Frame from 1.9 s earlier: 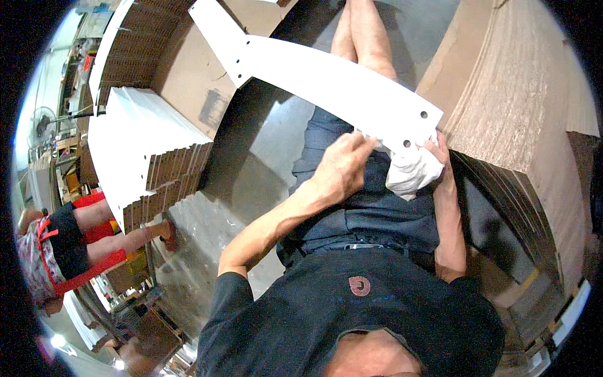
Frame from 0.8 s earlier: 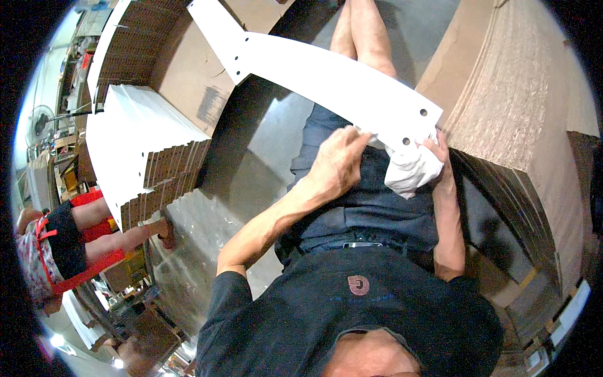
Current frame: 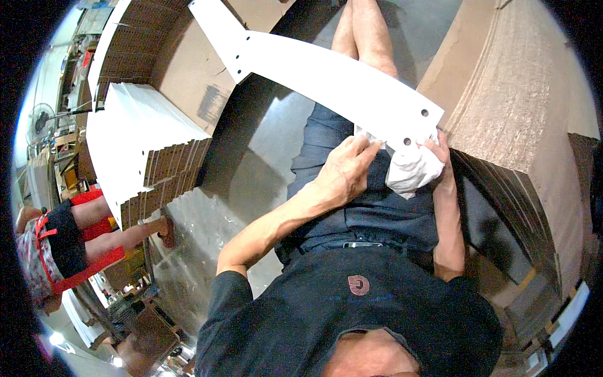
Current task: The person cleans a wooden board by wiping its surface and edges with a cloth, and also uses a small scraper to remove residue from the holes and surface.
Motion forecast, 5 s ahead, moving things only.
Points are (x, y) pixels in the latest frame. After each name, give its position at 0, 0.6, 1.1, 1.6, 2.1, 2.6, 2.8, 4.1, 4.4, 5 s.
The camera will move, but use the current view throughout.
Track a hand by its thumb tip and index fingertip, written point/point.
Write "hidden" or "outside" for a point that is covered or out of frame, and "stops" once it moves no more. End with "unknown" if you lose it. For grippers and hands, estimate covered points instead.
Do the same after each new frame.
white board with four holes: (339, 82) (339, 85) (338, 85) (331, 81) (327, 84) stops
small dark scraper blade: (380, 142) (328, 102) (392, 131) (320, 102) (314, 111) (321, 114) (351, 129) (331, 123) (329, 118) (360, 142)
off-white cloth rag: (413, 169) (412, 176) (409, 176) (402, 168) (394, 174) (391, 176) stops
left hand: (358, 156)/(377, 138) (321, 117)/(328, 102) (369, 144)/(389, 129) (317, 114)/(319, 111) (309, 122)/(308, 113) (319, 127)/(323, 118) (336, 139)/(343, 131) (316, 136)/(325, 122) (322, 142)/(331, 126) (337, 153)/(354, 136)
right hand: (421, 138)/(415, 127) (424, 152)/(410, 125) (421, 157)/(412, 119) (412, 134)/(408, 123) (407, 144)/(403, 131) (405, 143)/(402, 129) stops

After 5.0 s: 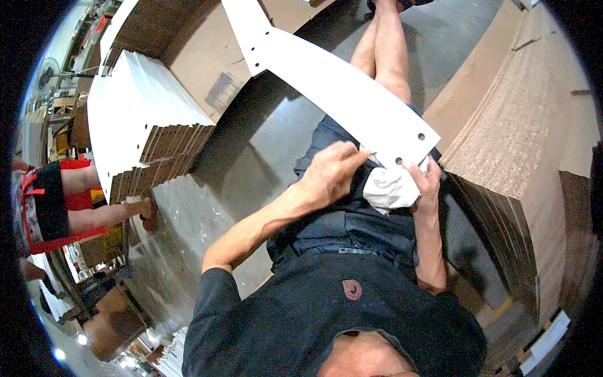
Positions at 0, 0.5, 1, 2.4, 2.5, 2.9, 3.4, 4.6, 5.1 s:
white board with four holes: (346, 94) (344, 94) (348, 107) (284, 122) (278, 126) (219, 131) (247, 110) (384, 156) (380, 159)
small dark scraper blade: (370, 153) (380, 147) (260, 88) (197, 140) (191, 146) (166, 143) (194, 114) (274, 96) (283, 96)
off-white cloth rag: (391, 188) (393, 188) (414, 197) (406, 107) (431, 119) (405, 136) (382, 186) (429, 225) (426, 229)
left hand: (345, 160)/(365, 146) (358, 156)/(374, 142) (261, 93)/(266, 89) (191, 140)/(195, 132) (182, 149)/(185, 141) (156, 150)/(158, 139) (176, 120)/(185, 104) (276, 111)/(273, 98) (285, 105)/(284, 96)
right hand: (407, 161)/(405, 150) (408, 161)/(405, 150) (430, 171)/(426, 158) (416, 118)/(418, 101) (432, 126)/(438, 112) (442, 121)/(431, 96) (357, 155)/(341, 121) (425, 196)/(419, 182) (425, 201)/(420, 188)

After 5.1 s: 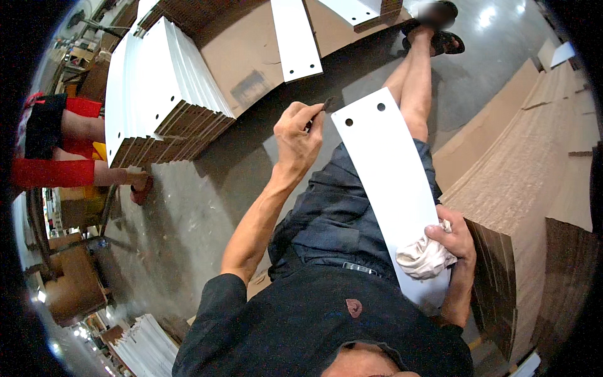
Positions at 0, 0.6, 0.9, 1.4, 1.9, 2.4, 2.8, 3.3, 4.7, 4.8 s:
white board with four holes: (395, 187) (396, 195) (386, 188) (371, 160) (365, 164) (402, 196) (380, 184) (383, 172) (377, 184) (376, 183)
small dark scraper blade: (323, 107) (301, 82) (291, 71) (284, 133) hidden hidden hidden hidden (335, 115) (325, 107)
off-white cloth rag: (425, 255) (424, 256) (425, 256) (418, 214) (406, 204) (290, 151) (409, 144) (420, 173) stops
left hand: (323, 116)/(325, 108) (390, 169)/(405, 158) (293, 79)/(295, 78) (284, 125)/(290, 101) (311, 123)/(313, 117) (314, 147)/(312, 131) (326, 160)/(325, 158) (314, 151)/(320, 145) (323, 120)/(326, 115) (317, 116)/(319, 111)
right hand: (429, 230)/(424, 219) (426, 230)/(423, 218) (428, 232)/(422, 217) (414, 189)/(399, 174) (420, 167)/(418, 159) (303, 139)/(304, 128) (424, 154)/(422, 143) (392, 208)/(400, 180) (393, 170)/(387, 161) (393, 170)/(386, 161)

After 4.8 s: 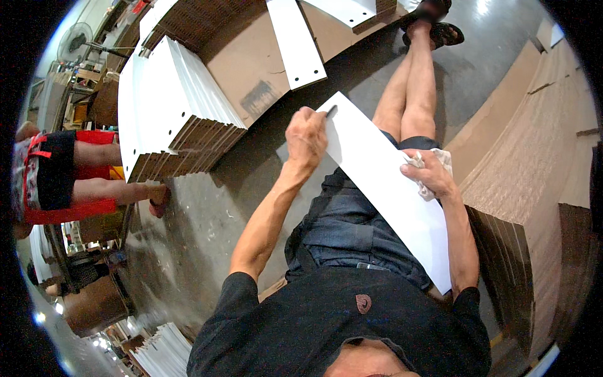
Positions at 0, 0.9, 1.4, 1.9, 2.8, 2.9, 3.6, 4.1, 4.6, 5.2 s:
white board with four holes: (387, 183) (387, 183) (387, 180) (381, 159) (345, 137) (355, 140) (364, 146) (363, 148) (367, 146) (369, 139)
small dark scraper blade: (331, 112) (343, 117) (366, 162) (366, 145) (295, 90) (297, 91) (312, 103) (324, 97) (369, 127) (412, 171)
off-white cloth rag: (433, 172) (434, 172) (430, 170) (415, 151) (444, 205) (442, 226) (416, 235) (412, 236) (416, 231) (418, 235)
left hand: (324, 121)/(326, 116) (338, 130)/(342, 123) (348, 166)/(358, 159) (359, 153)/(359, 148) (295, 90)/(296, 85) (299, 91)/(301, 87) (308, 108)/(308, 108) (319, 104)/(321, 101) (366, 138)/(374, 136) (390, 176)/(408, 170)
right hand: (402, 169)/(396, 160) (403, 169)/(397, 160) (407, 161)/(399, 156) (399, 128)/(394, 122) (444, 214)/(433, 200) (445, 226)/(431, 204) (417, 217)/(410, 209) (414, 224)/(411, 208) (422, 232)/(416, 205) (420, 232)/(412, 199)

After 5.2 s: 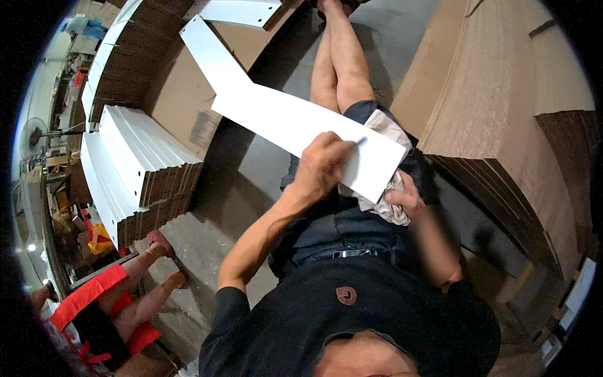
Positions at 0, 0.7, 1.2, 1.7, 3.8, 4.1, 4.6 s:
white board with four holes: (307, 128) (314, 121) (309, 123) (301, 128) (235, 150) (240, 132) (242, 126)
small dark scraper blade: (359, 142) (335, 140) (327, 154) hidden hidden hidden hidden
off-white cloth rag: (392, 203) (388, 193) (386, 193) (385, 192) (128, 82) (196, 61) (227, 6)
left hand: (339, 156)/(353, 143) (329, 155)/(335, 146) (317, 171)/(321, 159) (258, 150)/(262, 143) (296, 179)/(291, 161) (297, 171)/(297, 153) (295, 169)/(290, 153)
right hand: (392, 199)/(375, 169) (400, 185)/(381, 154) (394, 164)/(380, 151) (396, 178)/(388, 160) (153, 96)/(144, 71) (250, 87)/(253, 46) outside

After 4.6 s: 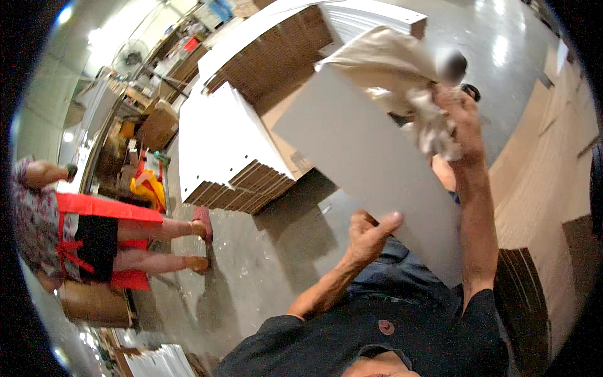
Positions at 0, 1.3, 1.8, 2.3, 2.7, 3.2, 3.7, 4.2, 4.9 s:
white board with four holes: (381, 170) (311, 147) (357, 151) (279, 172) (238, 169) (237, 163) (235, 146) (239, 132) (246, 131)
off-white cloth rag: (405, 85) (427, 207) (437, 214) (426, 229) (424, 231) (423, 232) (424, 232) (423, 231) (430, 233)
left hand: (397, 216)/(393, 205) (314, 122)/(336, 108) (374, 193)/(369, 180) (280, 201)/(284, 191) (234, 194)/(248, 186) (238, 234)/(229, 226) (274, 193)/(272, 180) (257, 167)/(257, 159) (327, 158)/(331, 161)
right hand: (435, 96)/(422, 89) (421, 223)/(417, 211) (431, 227)/(434, 211) (447, 232)/(447, 224) (445, 232)/(445, 225) (443, 235)/(442, 228) (442, 236)/(441, 230) (443, 235)/(442, 229) (456, 236)/(445, 231)

